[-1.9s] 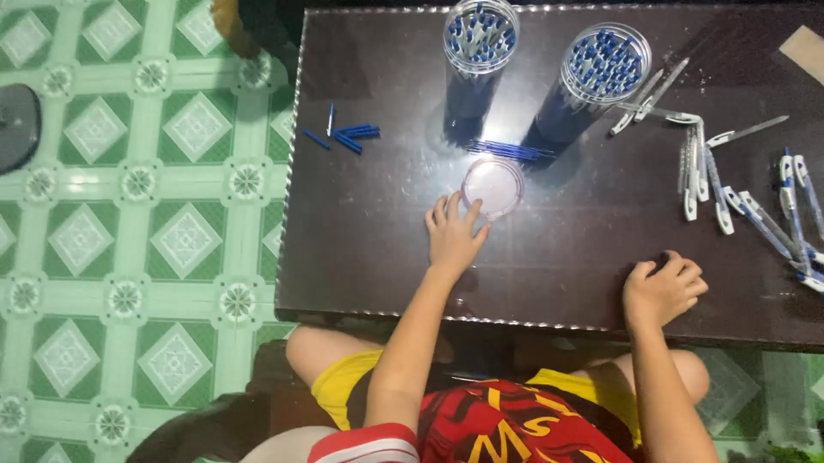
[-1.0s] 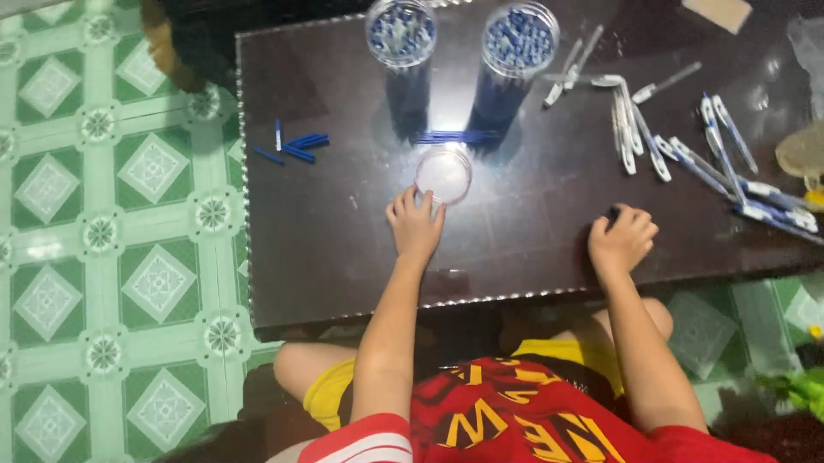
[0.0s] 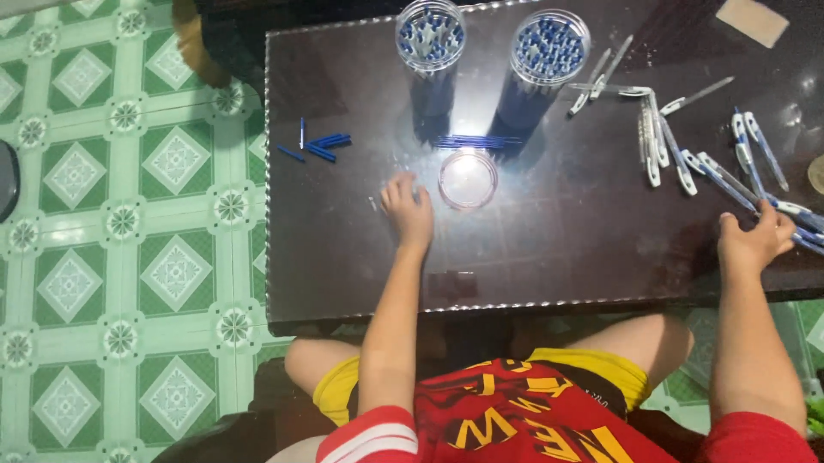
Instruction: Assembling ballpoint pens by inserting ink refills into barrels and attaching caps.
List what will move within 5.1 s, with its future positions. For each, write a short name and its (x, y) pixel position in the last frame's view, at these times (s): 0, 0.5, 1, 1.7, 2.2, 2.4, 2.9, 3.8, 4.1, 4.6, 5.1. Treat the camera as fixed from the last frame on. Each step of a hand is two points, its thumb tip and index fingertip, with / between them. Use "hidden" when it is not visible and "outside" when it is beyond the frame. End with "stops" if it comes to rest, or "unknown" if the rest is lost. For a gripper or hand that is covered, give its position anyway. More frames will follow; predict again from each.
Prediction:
blue ballpoint pen with white clip: (713, 179) (695, 166) (619, 166) (564, 161) (562, 150) (563, 138) (579, 144) (569, 152) (619, 171) stops
clear pen barrel with white clip: (649, 145) (649, 145) (649, 145) (648, 150) (667, 196) (687, 173) (657, 190) (558, 189) (473, 218) (452, 221) (451, 220)
left hand: (420, 189)/(416, 174) (471, 152)/(469, 145) (589, 190)/(573, 175) (576, 170)/(579, 152) (566, 158)/(580, 146) (568, 143)/(584, 130) (585, 148)/(600, 141) (555, 202)/(559, 184) (481, 232)/(486, 222) (457, 236)/(448, 219) (455, 234)/(456, 221)
right hand: (728, 209)/(763, 195) (714, 198)/(715, 193) (641, 199)/(639, 192) (644, 180)/(655, 178) (700, 186)/(711, 177) (751, 157)/(744, 147) (695, 147)/(676, 132) (572, 144)/(579, 124) (502, 171)/(499, 157) (490, 180)/(486, 171) (492, 179)/(484, 172)

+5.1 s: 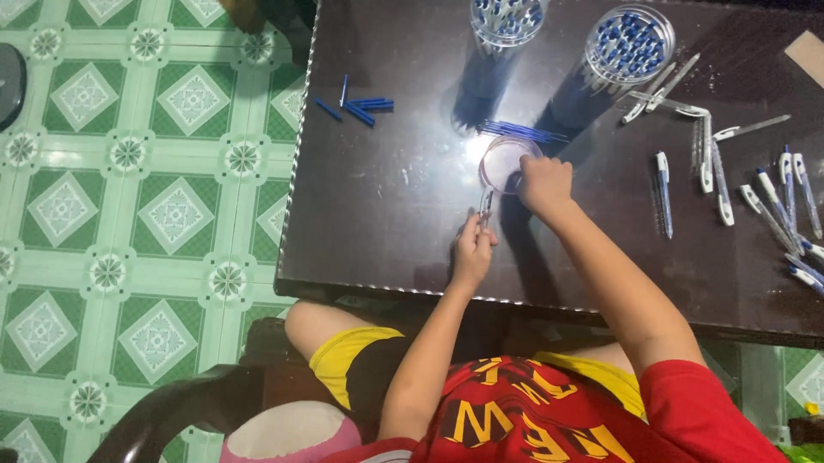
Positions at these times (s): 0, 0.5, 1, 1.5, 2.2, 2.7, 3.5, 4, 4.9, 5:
thin blue ink refill: hidden hidden hidden hidden hidden (528, 120) (534, 143) (526, 137) stops
thin blue ink refill: hidden hidden hidden hidden hidden (479, 154) (455, 169) stops
right hand: (530, 179)/(524, 170) (490, 171)/(487, 156) (489, 174)/(487, 160) (494, 173)/(486, 169) (535, 133)/(526, 130) (535, 131)/(532, 127) (534, 140)/(534, 134) (524, 132)/(523, 129) stops

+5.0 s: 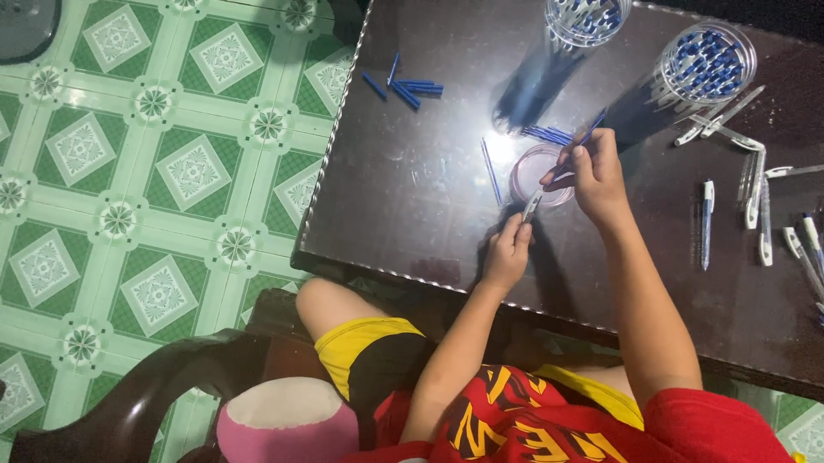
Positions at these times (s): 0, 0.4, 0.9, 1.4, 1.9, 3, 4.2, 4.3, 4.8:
clear pen barrel with white clip: (528, 212) (529, 212) (531, 213) (525, 216) (508, 219) (418, 205) (423, 206) (425, 205) (450, 215)
thin blue ink refill: (575, 147) (577, 146) (576, 146) (539, 176) (511, 184) (414, 174) (420, 171) (422, 169) (468, 190)
blue plastic pen cap: hidden hidden hidden hidden hidden (415, 102) (423, 117) (429, 121) (525, 166)
left hand: (524, 222)/(528, 217) (526, 221)/(529, 216) (528, 223)/(530, 216) (524, 222)/(525, 216) (513, 217)/(507, 201) (413, 194)/(418, 182) (418, 191)/(424, 180) (420, 190)/(425, 177) (451, 209)/(466, 196)
right hand: (579, 147)/(576, 138) (582, 144)/(579, 135) (579, 143)/(575, 133) (532, 184)/(537, 186) (510, 201)/(508, 197) (425, 106)/(431, 102) (427, 114)/(432, 117) (437, 121)/(440, 121) (540, 175)/(535, 164)

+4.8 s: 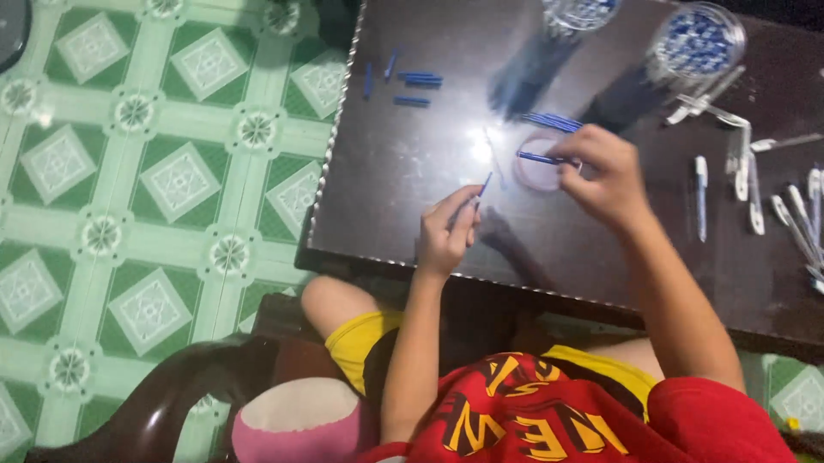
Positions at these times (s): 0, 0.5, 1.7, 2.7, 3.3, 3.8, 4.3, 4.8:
clear pen barrel with white clip: (467, 211) (557, 262) (612, 303) (620, 309) (593, 300) hidden hidden hidden
thin blue ink refill: (484, 185) (585, 257) (644, 302) hidden hidden hidden hidden hidden
blue plastic pen cap: (539, 158) (658, 253) (709, 303) (659, 285) (622, 236) hidden hidden hidden
left hand: (468, 205)/(482, 191) (533, 273)/(575, 252) (575, 305)/(632, 298) (597, 297)/(619, 301) (601, 260)/(606, 258) (467, 211)/(456, 197) stops
right hand: (555, 166)/(549, 156) (708, 245)/(681, 240) (768, 286)/(739, 291) (660, 287)/(668, 271) (625, 253)/(625, 222) unknown

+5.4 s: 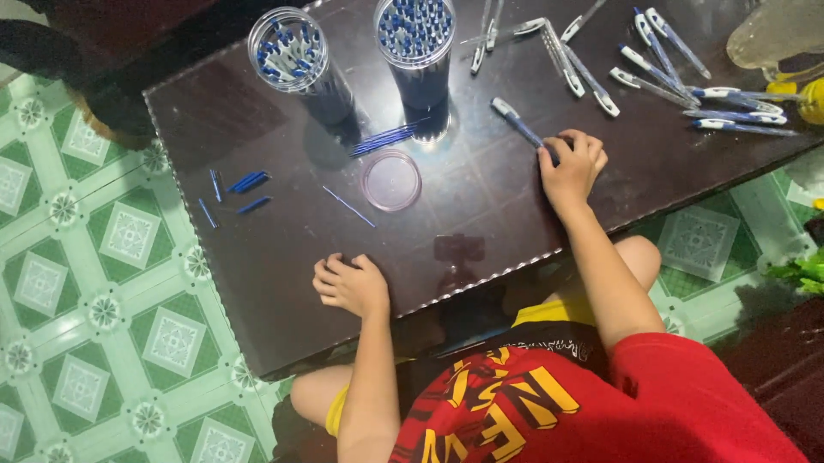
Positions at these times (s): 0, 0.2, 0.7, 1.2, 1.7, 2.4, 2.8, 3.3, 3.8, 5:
thin blue ink refill: (349, 207) (349, 207) (349, 207) (349, 207) (349, 207) (349, 207) (349, 207) (345, 197) (329, 201) hidden
thin blue ink refill: hidden hidden hidden (581, 62) (581, 62) (565, 59) (374, 129) hidden hidden hidden
clear pen barrel with white clip: (591, 82) (591, 82) (585, 75) (568, 70) (545, 82) (539, 85) (539, 85) (539, 85) (539, 85) hidden
bunch of clear pen barrels with white clips: (543, 41) (543, 41) (543, 41) (543, 41) (543, 41) (543, 41) (543, 41) (543, 41) (543, 41) (504, 10)
right hand: (541, 146)/(548, 140) (567, 135)/(576, 131) (601, 106)/(604, 103) (581, 102)/(582, 100) (569, 107)/(576, 97) (582, 91)/(582, 96) (411, 125)/(410, 121) (361, 223)/(366, 212) (359, 195)/(362, 196) (505, 8)/(523, 11)

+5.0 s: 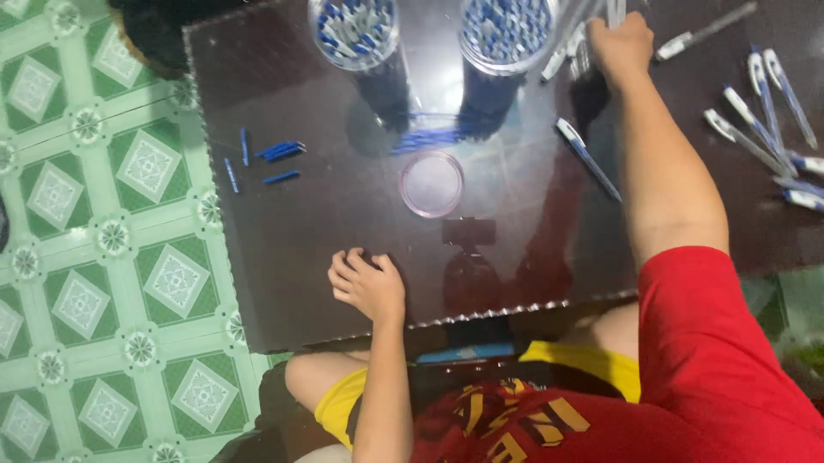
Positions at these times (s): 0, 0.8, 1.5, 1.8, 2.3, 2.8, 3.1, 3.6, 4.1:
blue ballpoint pen with white clip: (588, 159) (588, 159) (588, 159) (588, 159) (588, 159) (588, 159) (570, 153) (578, 156) (564, 153)
bunch of clear pen barrels with white clips: (605, 28) (695, 12) (622, 128) (534, 148) (537, 157) (533, 169) stops
right hand: (602, 21)/(620, 28) (716, 48)/(689, 11) (606, 115)/(629, 87) (525, 164)/(546, 144) (519, 156)/(552, 128) (572, 158)/(575, 131) (561, 152)/(564, 149) (571, 155)/(566, 150) (550, 155)/(552, 154)

